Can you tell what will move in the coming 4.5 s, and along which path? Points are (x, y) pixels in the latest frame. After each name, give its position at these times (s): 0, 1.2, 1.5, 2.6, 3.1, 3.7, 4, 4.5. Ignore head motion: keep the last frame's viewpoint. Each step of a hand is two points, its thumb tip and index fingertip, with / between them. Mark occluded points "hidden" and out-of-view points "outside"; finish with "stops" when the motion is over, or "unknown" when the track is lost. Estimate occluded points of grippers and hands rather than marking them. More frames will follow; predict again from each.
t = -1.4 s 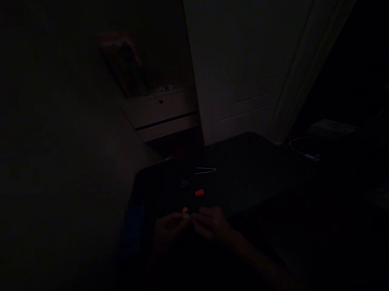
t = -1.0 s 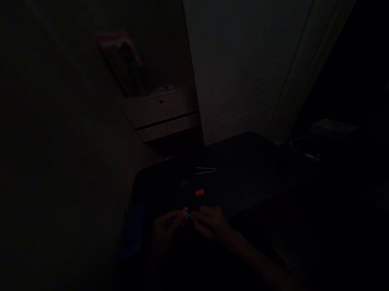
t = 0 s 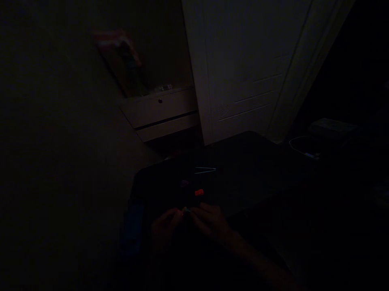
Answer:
left hand: (182, 212)/(182, 213) (183, 214)/(184, 218) (181, 210)/(182, 213) (180, 209)/(183, 211) (180, 207)/(183, 210) (181, 207)/(183, 209) (179, 208)/(182, 214) (181, 213)/(180, 222)
right hand: (192, 214)/(187, 212) (185, 221)/(181, 213) (184, 244)/(184, 192) unknown

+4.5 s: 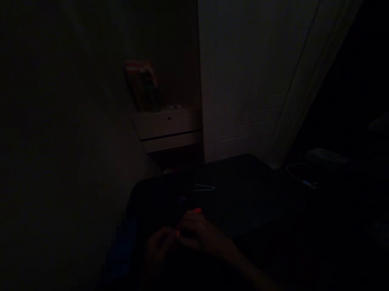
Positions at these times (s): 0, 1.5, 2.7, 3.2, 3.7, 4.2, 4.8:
left hand: (177, 231)/(175, 242) (180, 227)/(182, 233) (181, 230)/(181, 226) (180, 230)/(180, 230) (176, 228)/(178, 232) (177, 228)/(178, 233) (179, 230)/(177, 244)
right hand: (176, 240)/(174, 236) (266, 169)/(265, 171) (179, 226)/(180, 226) (181, 231)/(177, 226) (179, 232)/(174, 223) (179, 234)/(173, 225) (181, 235)/(177, 233)

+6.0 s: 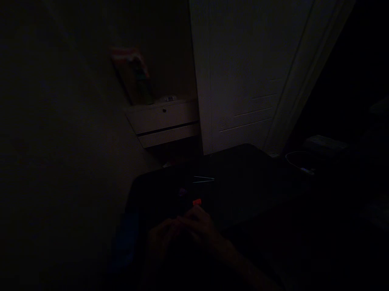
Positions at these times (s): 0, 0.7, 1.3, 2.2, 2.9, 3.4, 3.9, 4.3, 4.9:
left hand: (178, 222)/(180, 229) (178, 223)/(177, 232) (179, 222)/(177, 234) (182, 222)/(181, 235) (184, 224)/(184, 227) (179, 221)/(180, 230) (179, 223)/(179, 229) (181, 225)/(180, 231) (183, 229)/(180, 232)
right hand: (185, 226)/(175, 218) (180, 230)/(175, 224) (179, 228)/(175, 224) (181, 227)/(178, 225) (183, 225)/(179, 224) (181, 223)/(177, 219) (180, 229)/(177, 224) (180, 230)/(177, 225) (182, 232)/(177, 229)

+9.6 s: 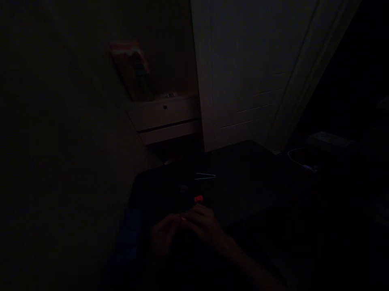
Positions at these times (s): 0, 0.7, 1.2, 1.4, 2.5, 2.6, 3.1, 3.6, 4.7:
right hand: (183, 224)/(179, 218) (186, 221)/(181, 220) (185, 222)/(179, 213) (185, 221)/(180, 212) (186, 217)/(182, 218) (186, 217)/(182, 218) (186, 215)/(181, 217) (186, 218)/(182, 217) (183, 219)/(180, 219)

